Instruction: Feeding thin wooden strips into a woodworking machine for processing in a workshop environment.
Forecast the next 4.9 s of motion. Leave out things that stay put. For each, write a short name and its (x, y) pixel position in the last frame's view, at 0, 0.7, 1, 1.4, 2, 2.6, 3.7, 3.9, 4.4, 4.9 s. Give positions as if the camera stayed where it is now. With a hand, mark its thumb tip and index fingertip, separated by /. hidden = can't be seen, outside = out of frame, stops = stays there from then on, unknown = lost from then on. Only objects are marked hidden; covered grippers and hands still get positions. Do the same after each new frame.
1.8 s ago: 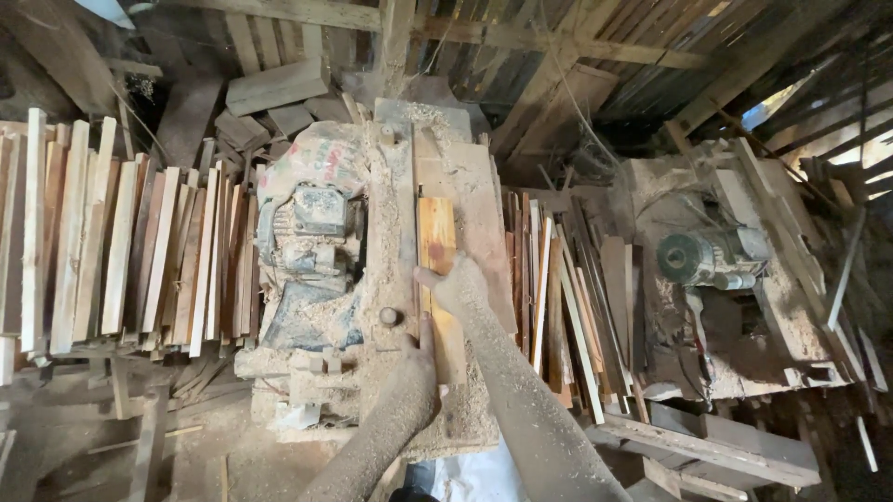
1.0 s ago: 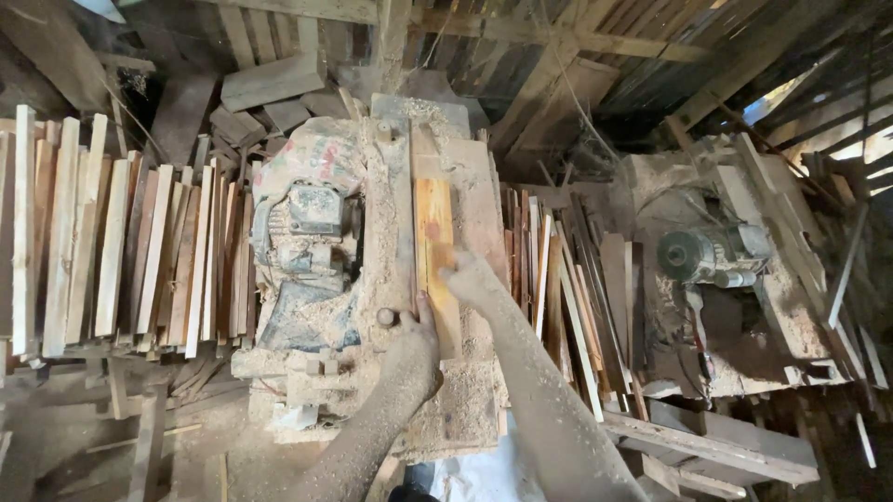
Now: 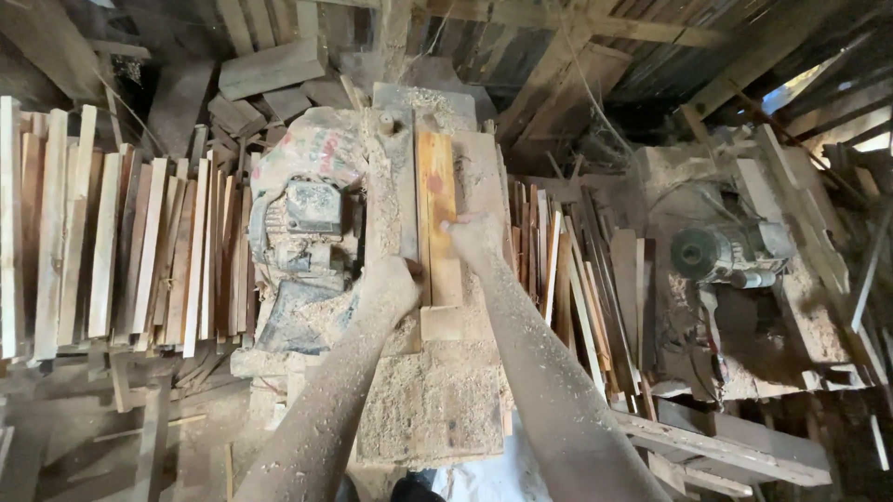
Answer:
yellowish wooden block with a dark weathered face: (440, 219) (435, 190) (439, 229) (447, 391) (447, 459) (485, 497) outside (501, 486) (458, 427) (443, 375)
left hand: (409, 281)/(408, 275) (407, 254)/(404, 258) (414, 299)/(411, 306) (435, 471)/(422, 470) outside/(433, 479) outside/(450, 490) outside (457, 492)/(490, 462) outside/(447, 483) (452, 468)/(431, 441)
right hand: (433, 227)/(443, 224) (446, 199)/(459, 203) (438, 234)/(464, 214) (452, 387)/(465, 399) outside outside (567, 473)/(536, 460) (519, 475)/(493, 489) (466, 407)/(476, 425) (439, 361)/(447, 349)

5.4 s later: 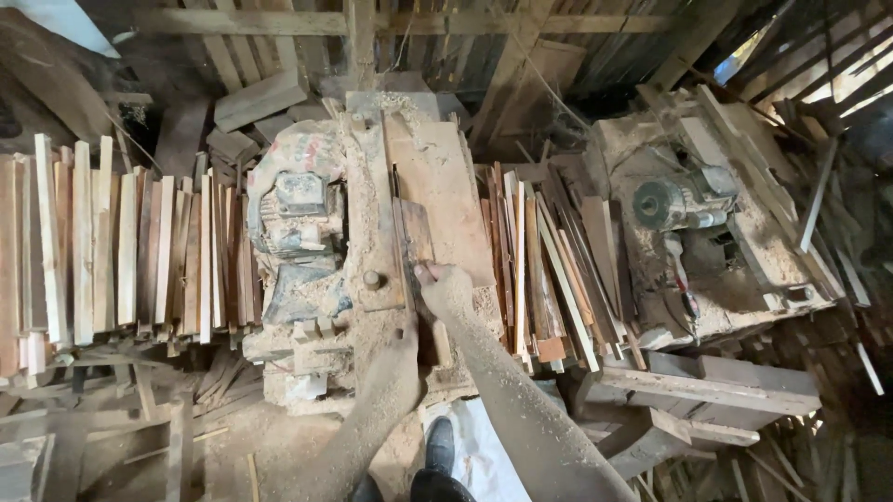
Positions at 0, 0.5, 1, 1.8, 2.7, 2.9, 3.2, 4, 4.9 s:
yellowish wooden block with a dark weathered face: (421, 279) (413, 234) (409, 214) (406, 178) (403, 153) (404, 168) (415, 237) (460, 303) (470, 296)
left hand: (410, 372)/(411, 308) (402, 315)/(402, 270) (398, 295)/(397, 261) (386, 251)/(397, 237) (392, 215)/(397, 186) (411, 254)/(402, 222) (429, 352)/(407, 309) (457, 386)/(460, 367) (468, 316)/(469, 334)
right hand: (415, 268)/(420, 266) (411, 262)/(421, 256) (405, 244)/(417, 239) (405, 205)/(414, 199) (405, 177)/(412, 175) (404, 196)/(412, 197) (424, 269)/(424, 276) (475, 323)/(489, 345) (492, 300)/(489, 280)

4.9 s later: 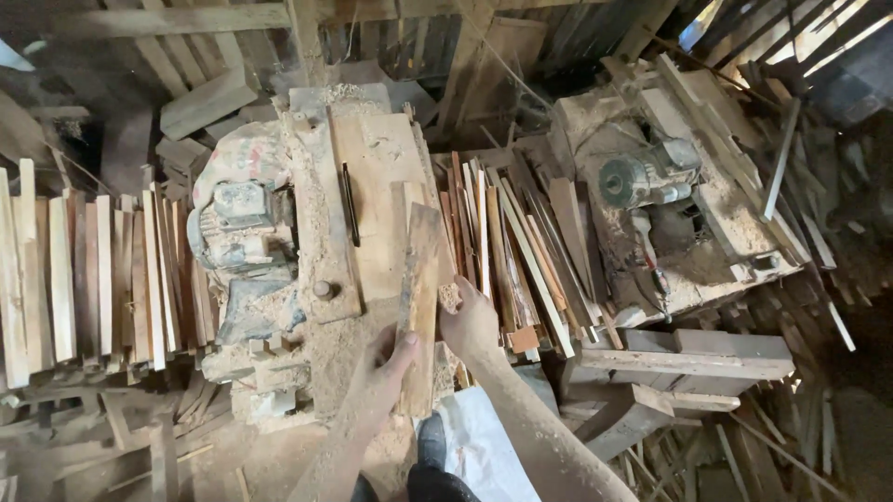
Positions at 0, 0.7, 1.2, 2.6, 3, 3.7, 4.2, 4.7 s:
yellowish wooden block with a dark weathered face: (419, 307) (435, 307) (407, 327) (372, 282) (367, 266) (363, 240) (360, 225) (355, 216)
pale thin wooden strip: (438, 265) (479, 242) stops
left hand: (416, 329)/(422, 347) (440, 345)/(427, 349) (418, 374)/(414, 345) (359, 376)/(364, 316) (363, 346)/(366, 303) (364, 329)/(366, 296) (360, 309)/(364, 283) (357, 294)/(357, 265)
right hand: (453, 303)/(449, 282) (457, 264)/(466, 282) (388, 305)/(403, 318) (367, 268)/(369, 271) (354, 281)/(362, 291) (340, 264)/(362, 270) (332, 252)/(355, 256) (337, 235)/(358, 243)

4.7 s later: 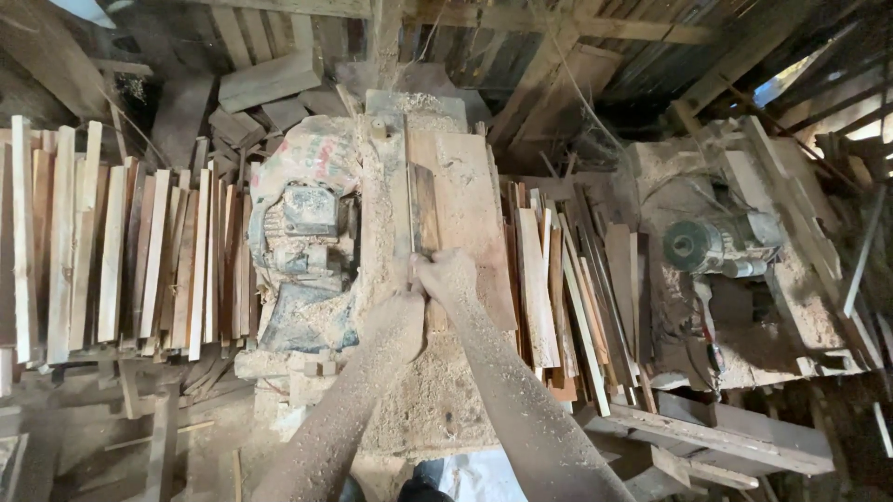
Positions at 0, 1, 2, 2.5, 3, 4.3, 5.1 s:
yellowish wooden block with a dark weathered face: (426, 244) (425, 229) (423, 210) (424, 201) (424, 192) (425, 172) (423, 232)
left hand: (416, 328)/(419, 295) (418, 307)/(413, 281) (407, 287)/(410, 253) (402, 276)/(410, 240) (402, 260)/(411, 226) (411, 238)/(411, 204) (436, 311)/(426, 287)
right hand: (405, 263)/(420, 270) (433, 260)/(440, 252) (430, 244)/(435, 231) (431, 238)/(437, 226) (431, 227)/(436, 216) (431, 206)/(435, 199) (427, 266)/(437, 257)

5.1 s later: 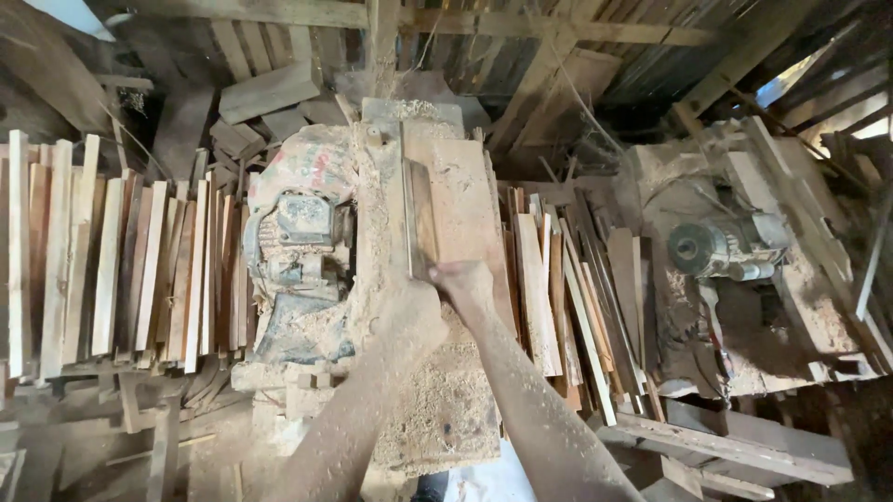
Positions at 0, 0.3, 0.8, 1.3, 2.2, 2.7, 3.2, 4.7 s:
yellowish wooden block with a dark weathered face: (421, 240) (430, 336) (439, 445) (454, 391) (433, 355) (432, 337) (433, 307) (567, 342)
left hand: (435, 320)/(425, 296) (446, 423)/(421, 417) outside (450, 474)/(449, 466) (420, 493)/(427, 408) (427, 472)/(425, 385) (424, 429)/(422, 350) (551, 355)/(520, 341)
right hand: (426, 275)/(436, 265) (440, 376)/(449, 408) (465, 460)/(459, 416) (449, 365)/(455, 359) (434, 318)/(433, 331) (435, 304)/(429, 307) (435, 277)/(432, 280) (553, 323)/(555, 336)

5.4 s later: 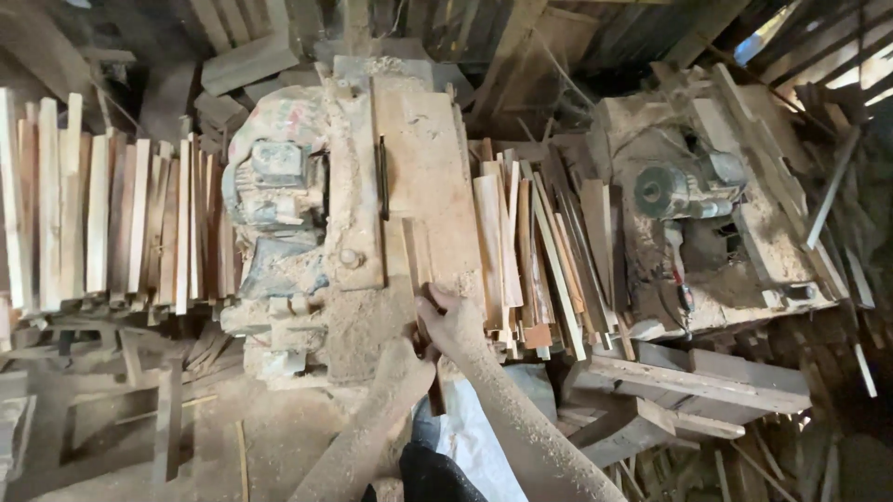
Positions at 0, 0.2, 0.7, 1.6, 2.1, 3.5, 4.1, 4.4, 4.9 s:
yellowish wooden block with a dark weathered face: (423, 310) (403, 305) (397, 288) (393, 248) (389, 233) (390, 199) (386, 267) (380, 321) (407, 287)
left hand: (439, 347)/(423, 332) (433, 370)/(410, 326) (402, 374)/(415, 344) (393, 347)/(392, 296) (395, 324)/(397, 306) (391, 295)/(391, 264) (389, 359)/(387, 352) (392, 383)/(378, 402) (395, 374)/(402, 346)
right hand: (423, 300)/(432, 287) (401, 306)/(409, 292) (388, 279)/(397, 279) (389, 242)/(393, 241) (369, 249)/(377, 266) (362, 226)/(385, 231) (374, 296)/(380, 317) (410, 338)/(399, 330) (397, 272)/(410, 297)

